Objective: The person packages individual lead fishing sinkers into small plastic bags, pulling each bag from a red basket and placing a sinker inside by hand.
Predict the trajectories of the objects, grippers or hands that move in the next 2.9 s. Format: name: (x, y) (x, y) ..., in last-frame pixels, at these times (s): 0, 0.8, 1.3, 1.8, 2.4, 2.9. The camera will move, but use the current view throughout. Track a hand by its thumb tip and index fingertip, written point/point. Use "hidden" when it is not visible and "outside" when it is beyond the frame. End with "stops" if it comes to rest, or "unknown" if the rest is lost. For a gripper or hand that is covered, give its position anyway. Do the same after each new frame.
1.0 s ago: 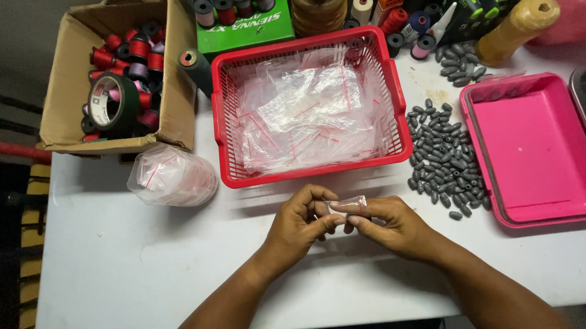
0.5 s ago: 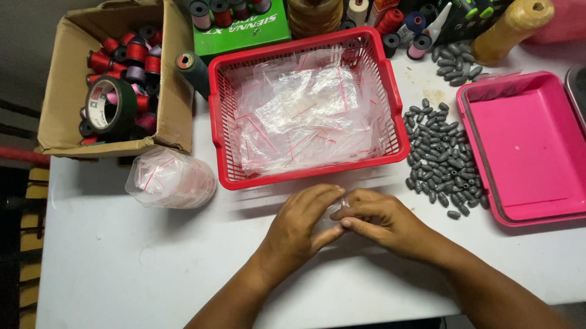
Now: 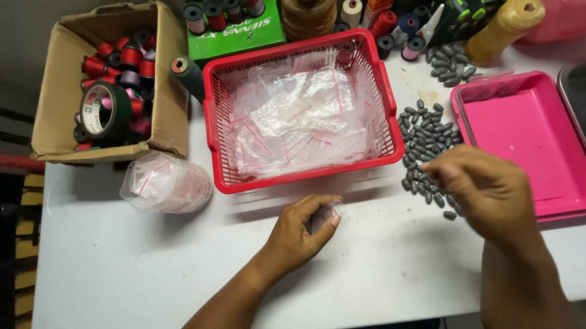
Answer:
gray oval lead sinker: (450, 216) (450, 216) (441, 217) (360, 204) (338, 212) (320, 218)
left hand: (338, 219)/(341, 201) (333, 213)/(344, 201) (333, 215)/(348, 203) (317, 204)/(345, 207) (317, 197)/(345, 204) (337, 222)/(329, 217)
right hand: (443, 166)/(427, 169) (456, 232)/(469, 233) (446, 225)/(450, 213) (369, 202)/(371, 191) (337, 208)/(325, 206) (348, 205)/(347, 211)

